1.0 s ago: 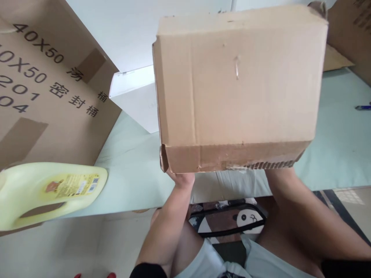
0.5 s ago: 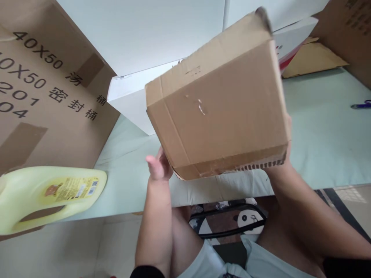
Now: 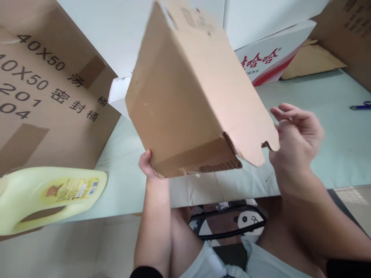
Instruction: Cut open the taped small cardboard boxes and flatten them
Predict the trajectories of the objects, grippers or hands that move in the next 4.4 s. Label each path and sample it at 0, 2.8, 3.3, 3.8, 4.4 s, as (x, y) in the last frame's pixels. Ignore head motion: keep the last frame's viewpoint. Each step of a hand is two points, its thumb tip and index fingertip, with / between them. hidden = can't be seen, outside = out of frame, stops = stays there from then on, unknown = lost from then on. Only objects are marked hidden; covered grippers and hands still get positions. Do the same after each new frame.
small brown cardboard box: (194, 97) (221, 145) (193, 138) (221, 126) (190, 148)
left hand: (146, 148)/(154, 134) (176, 159)/(179, 138) (158, 143)/(169, 137) (205, 184)/(193, 143) (144, 155)/(149, 130)

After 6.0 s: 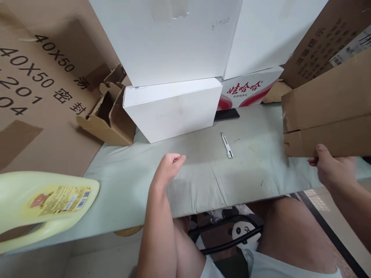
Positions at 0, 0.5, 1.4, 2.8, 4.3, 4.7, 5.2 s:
small brown cardboard box: (330, 112) (285, 93) stops
small taped brown cardboard box: (106, 118) (106, 118) (102, 131) (218, 152) (220, 167) (220, 167) (214, 160)
left hand: (186, 158)/(171, 163) (190, 156)/(177, 160) (115, 165)/(112, 185) (182, 150)/(185, 158) (200, 180)/(204, 156) (199, 174)/(204, 158) (179, 155)/(182, 154)
right hand: (307, 145)/(318, 150) (264, 124)/(272, 132) (95, 137)/(105, 136) (248, 143)/(249, 155) (234, 158)/(221, 154) (233, 160)/(222, 162) (234, 159)/(224, 157)

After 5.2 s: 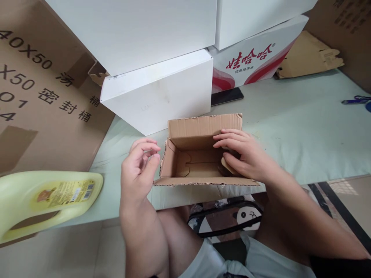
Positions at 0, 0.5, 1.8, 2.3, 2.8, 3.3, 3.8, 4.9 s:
small taped brown cardboard box: (203, 154) (209, 144) (207, 144) (201, 131) (201, 130) (201, 134) stops
left hand: (158, 153)/(161, 152) (166, 150)/(174, 155) (182, 159)/(175, 155) (184, 152)/(179, 148) (184, 155)/(177, 146) (159, 139)/(177, 145) (157, 139)/(177, 145) (153, 138)/(178, 145)
right hand: (226, 152)/(213, 150) (228, 145)/(217, 140) (231, 140)/(224, 145) (229, 140)/(220, 132) (228, 145)/(226, 136) (229, 146)/(232, 154) (229, 147)/(224, 145) (246, 136)/(230, 148)

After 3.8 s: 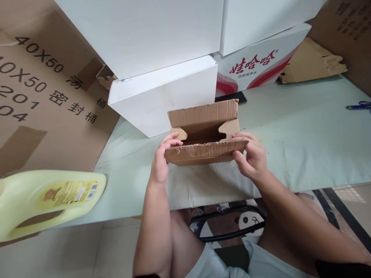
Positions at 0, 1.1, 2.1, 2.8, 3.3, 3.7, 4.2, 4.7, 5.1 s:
left hand: (162, 140)/(181, 147) (159, 140)/(182, 147) (158, 140)/(181, 149) (157, 140)/(181, 149) (164, 143)/(182, 148) (185, 153)/(185, 144) (179, 154)/(186, 142) (171, 150)/(184, 147) (172, 147)/(182, 153)
right hand: (233, 150)/(228, 148) (251, 140)/(234, 151) (247, 143)/(235, 160) (246, 144)/(233, 160) (234, 149)/(236, 161) (245, 139)/(239, 148) (246, 140)/(239, 147) (244, 142)/(242, 153) (243, 140)/(248, 129)

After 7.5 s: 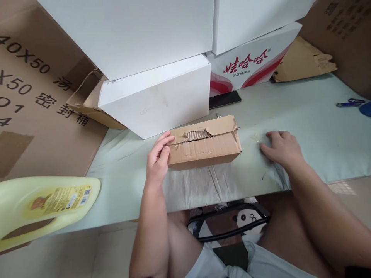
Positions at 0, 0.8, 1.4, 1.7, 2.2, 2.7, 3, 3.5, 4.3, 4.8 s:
small taped brown cardboard box: (203, 144) (203, 141) (199, 129) (219, 140) (216, 148) (218, 151) (219, 152) (230, 158) stops
white utility knife: (219, 116) (241, 135) (262, 128) hidden (230, 177) (270, 124) hidden hidden hidden hidden
left hand: (168, 145)/(175, 139) (170, 145)/(175, 138) (158, 141)/(169, 140) (193, 153)/(205, 171) (169, 141)/(175, 140) (203, 157)/(209, 144) (206, 157)/(211, 144) (222, 164)/(228, 148) (222, 163)/(227, 149) (219, 164)/(223, 147)
right hand: (261, 142)/(266, 138) (235, 141)/(233, 136) (243, 128)/(240, 136) (250, 145)/(237, 141) (221, 189)/(210, 191) (253, 134)/(252, 129) (253, 138)/(265, 130) (239, 149)/(239, 149) (236, 153)/(235, 145) (237, 147)/(240, 147)

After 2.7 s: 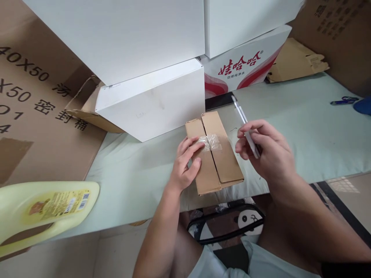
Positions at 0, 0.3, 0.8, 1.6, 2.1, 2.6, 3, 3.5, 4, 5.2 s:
small taped brown cardboard box: (213, 152) (214, 153) (225, 159) stops
white utility knife: (245, 126) (266, 138) (249, 157) (244, 157) (224, 157) (227, 159) (222, 165) (226, 164) (230, 167) (237, 165)
left hand: (199, 158)/(204, 145) (202, 158)/(206, 146) (217, 165)/(223, 149) (217, 164)/(223, 150) (214, 165)/(218, 148) stops
right hand: (246, 135)/(245, 130) (245, 139)/(256, 131) (232, 150)/(232, 150) (229, 153)/(229, 146) (231, 147)/(234, 147) (234, 148)/(234, 150) (233, 154)/(234, 155) (234, 155)/(235, 156) (238, 157)/(241, 160) (240, 159)/(241, 162)

